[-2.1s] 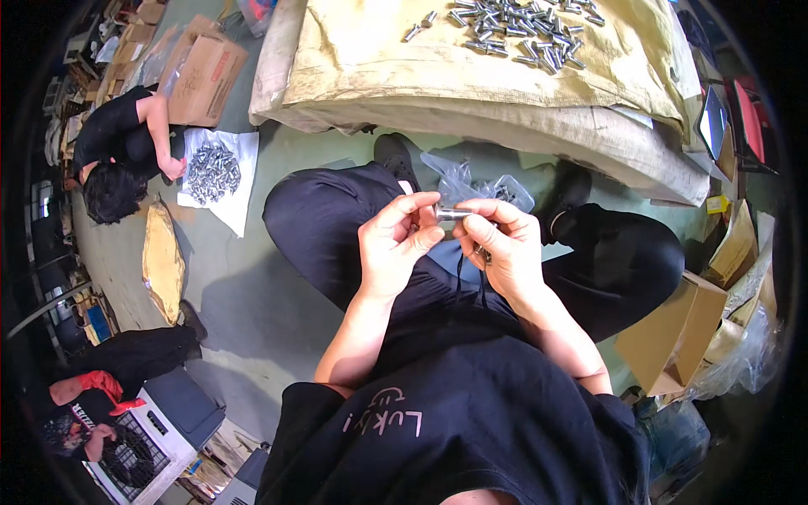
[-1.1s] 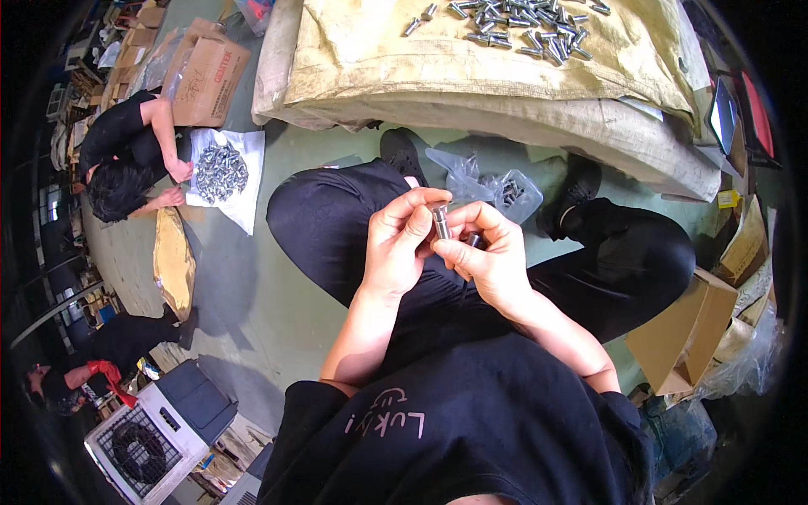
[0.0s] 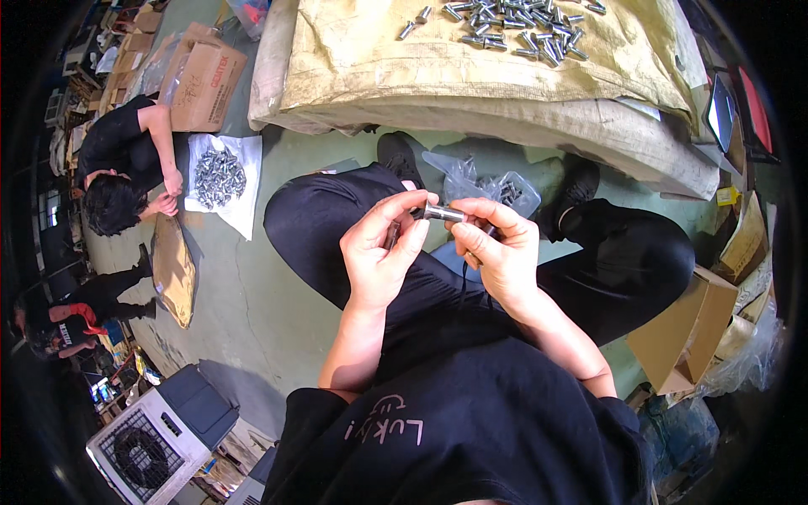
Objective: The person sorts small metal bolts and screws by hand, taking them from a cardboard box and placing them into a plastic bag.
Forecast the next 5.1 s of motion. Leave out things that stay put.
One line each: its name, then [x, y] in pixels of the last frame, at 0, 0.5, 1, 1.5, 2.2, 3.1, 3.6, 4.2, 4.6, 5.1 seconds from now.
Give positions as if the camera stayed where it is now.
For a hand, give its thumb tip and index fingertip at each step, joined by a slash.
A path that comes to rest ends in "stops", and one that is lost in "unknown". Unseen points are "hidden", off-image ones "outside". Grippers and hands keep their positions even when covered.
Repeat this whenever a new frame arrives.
steel bolt: hidden hidden hidden hidden hidden hidden hidden hidden [437, 208] [464, 212]
small handful of steel bolts: [486, 231] [488, 230] [488, 230] [483, 231] [468, 241] [511, 218] [449, 249] [497, 251] stops
left hand: [426, 224]/[421, 192] [430, 220]/[425, 194] [431, 226]/[425, 201] [428, 228]/[419, 204] [426, 230]/[417, 212] [308, 237]/[309, 234] [287, 242]/[286, 230] [468, 214]/[470, 194] [427, 220]/[420, 191] [442, 221]/[443, 194]
right hand: [456, 226]/[455, 202] [456, 227]/[454, 205] [459, 225]/[456, 204] [454, 226]/[450, 202] [454, 209]/[442, 202] [500, 181]/[491, 185] [426, 217]/[436, 229] [487, 210]/[482, 216] [455, 217]/[453, 209] [479, 223]/[476, 207]

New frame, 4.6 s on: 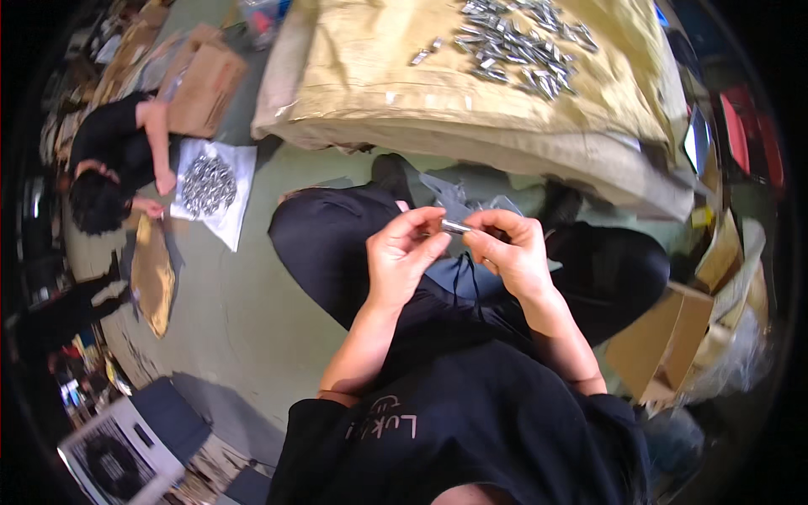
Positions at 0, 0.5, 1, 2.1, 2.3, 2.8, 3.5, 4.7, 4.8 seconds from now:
clear plastic bag of bolts: [473, 205] [473, 205] [473, 205] [473, 205] [473, 205] [473, 205] [473, 205] [487, 215] [485, 215]
steel bolt: [456, 227] [480, 232] [479, 230] [471, 230] [472, 231] [471, 235] [471, 245] hidden hidden
small handful of steel bolts: [503, 269] [505, 269] [506, 268] [514, 251] [513, 251] [513, 258] [487, 274] [502, 237] [497, 237]
left hand: [447, 237]/[442, 211] [460, 239]/[462, 216] [462, 242]/[453, 205] [456, 238]/[434, 188] [457, 240]/[432, 188] [453, 238]/[437, 188] [481, 257]/[458, 204] [490, 229]/[480, 214] [487, 226]/[479, 214]
right hand: [472, 236]/[469, 230] [493, 242]/[490, 228] [492, 241]/[488, 224] [485, 245]/[483, 226] [484, 243]/[482, 224] [485, 250]/[486, 232] [480, 238]/[462, 238] [493, 225]/[492, 225] [486, 223]/[486, 224]

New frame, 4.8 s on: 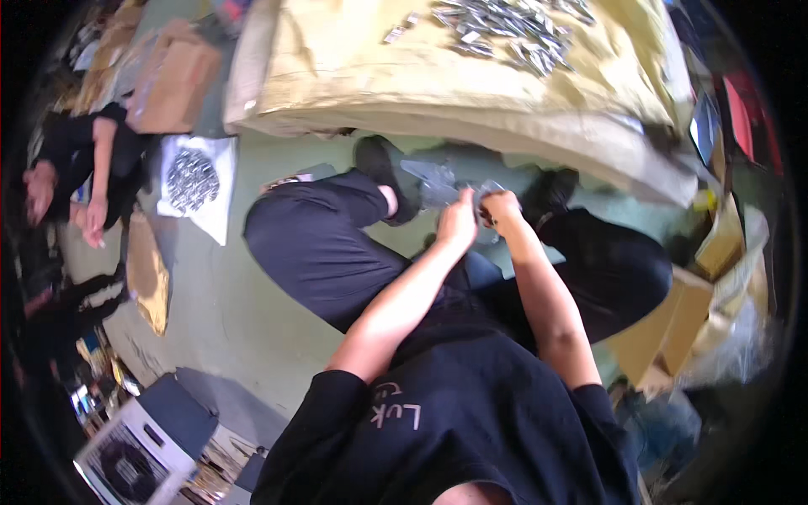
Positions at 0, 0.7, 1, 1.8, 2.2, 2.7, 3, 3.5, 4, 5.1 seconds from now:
clear plastic bag of bolts: [475, 196] [496, 209] [494, 208] [498, 198] [478, 199] stops
pile of steel bolts: [511, 29] [511, 29] [511, 29] [511, 29] [511, 29] [511, 29] [511, 29] [509, 25] [512, 33] [498, 39]
left hand: [477, 208]/[468, 195] [484, 211]/[479, 187] [483, 213]/[479, 186] [486, 215]/[483, 185] [469, 198]/[464, 176] [427, 53]/[420, 32] [411, 41]/[412, 21] outside outside outside
right hand: [477, 204]/[477, 205] [502, 207]/[498, 202] [513, 209]/[509, 200] [510, 206]/[506, 194] [494, 210]/[495, 206] [495, 233]/[490, 222] [489, 241]/[484, 230] [483, 232]/[479, 222] [481, 232]/[475, 221] [479, 228]/[473, 216]

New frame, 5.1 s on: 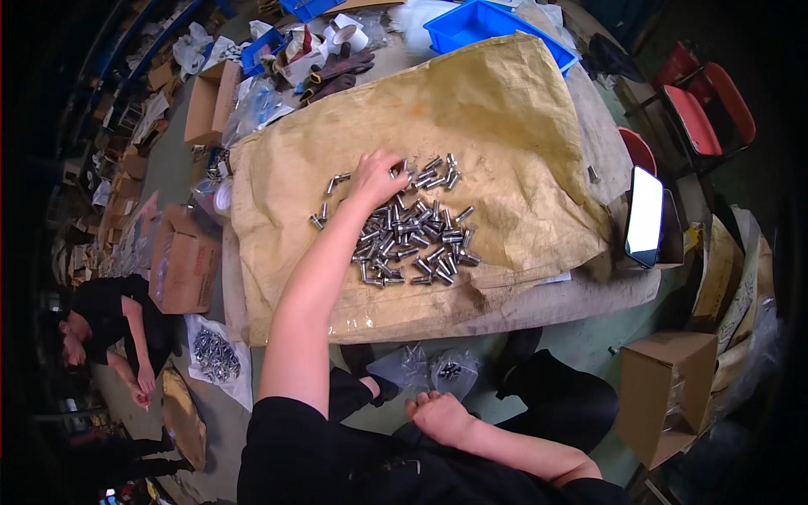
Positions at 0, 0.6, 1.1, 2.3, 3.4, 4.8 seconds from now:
handful of steel bolts: hidden hidden hidden hidden [357, 265] [357, 447]
left hand: [403, 176]/[397, 168] [471, 172]/[457, 147] [400, 221]/[396, 217] [334, 206]/[347, 212] [329, 243]/[344, 247] [377, 450]/[377, 422]
right hand: [423, 415]/[418, 406] [422, 419]/[418, 410] [425, 421]/[419, 412] [435, 417]/[426, 396] [444, 404]/[435, 385] [403, 437]/[397, 423]

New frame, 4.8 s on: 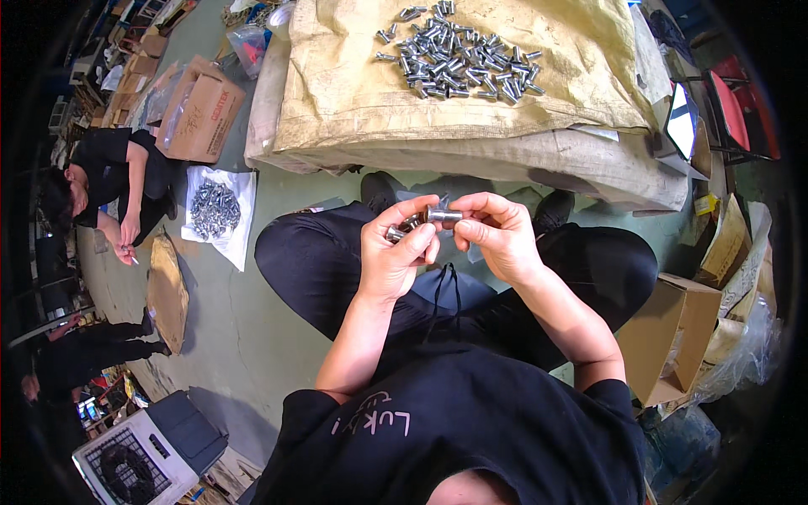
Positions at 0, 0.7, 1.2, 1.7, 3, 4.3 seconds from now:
handful of steel bolts: [401, 230] [269, 273] [294, 284] [352, 278] [385, 265] [381, 277]
steel bolt: [443, 216] [322, 255] [289, 267] hidden hidden hidden
steel bolt: hidden hidden hidden hidden [403, 257] [439, 263]
left hand: [431, 230]/[433, 199] [254, 257]/[260, 261] [283, 271]/[288, 268] [321, 247]/[364, 233] [372, 245]/[392, 220] [385, 251]/[386, 228]
right hand: [461, 225]/[456, 206] [472, 200]/[464, 200] [459, 202]/[453, 202] [371, 287]/[369, 252] [412, 268]/[412, 255] [408, 261]/[410, 249]

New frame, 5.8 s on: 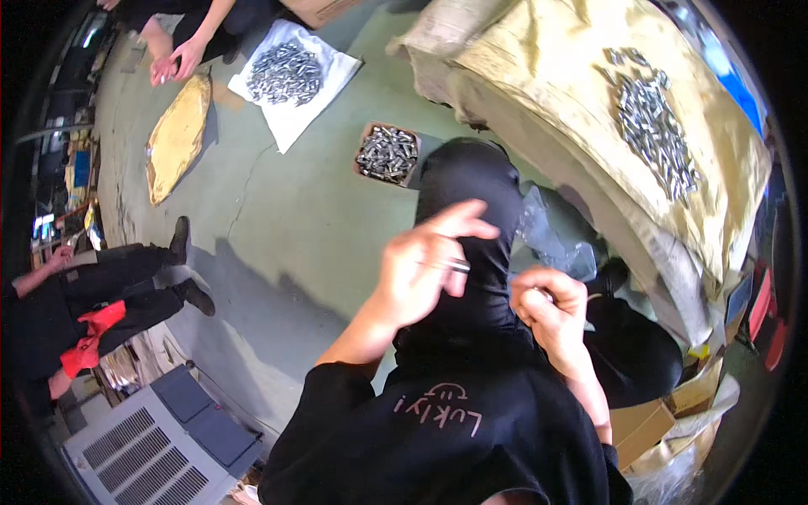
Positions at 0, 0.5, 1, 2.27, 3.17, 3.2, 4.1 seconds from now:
handful of steel bolts: [454, 265] [551, 282] [552, 277] [354, 195] hidden hidden [566, 263]
steel bolt: [547, 295] [587, 304] [596, 309] [595, 295] hidden hidden [578, 298]
steel bolt: hidden [569, 281] [579, 284] [361, 167] hidden hidden hidden
left hand: [442, 229]/[472, 211] [561, 247]/[576, 245] [569, 285]/[576, 258] [356, 162]/[362, 159] [545, 241]/[552, 217] [552, 239]/[557, 215] [571, 272]/[580, 244]
right hand: [519, 296]/[516, 278] [569, 292]/[575, 277] [576, 298]/[587, 287] [579, 281]/[591, 272] [530, 289]/[543, 265] [536, 288]/[549, 264] [564, 288]/[567, 275]

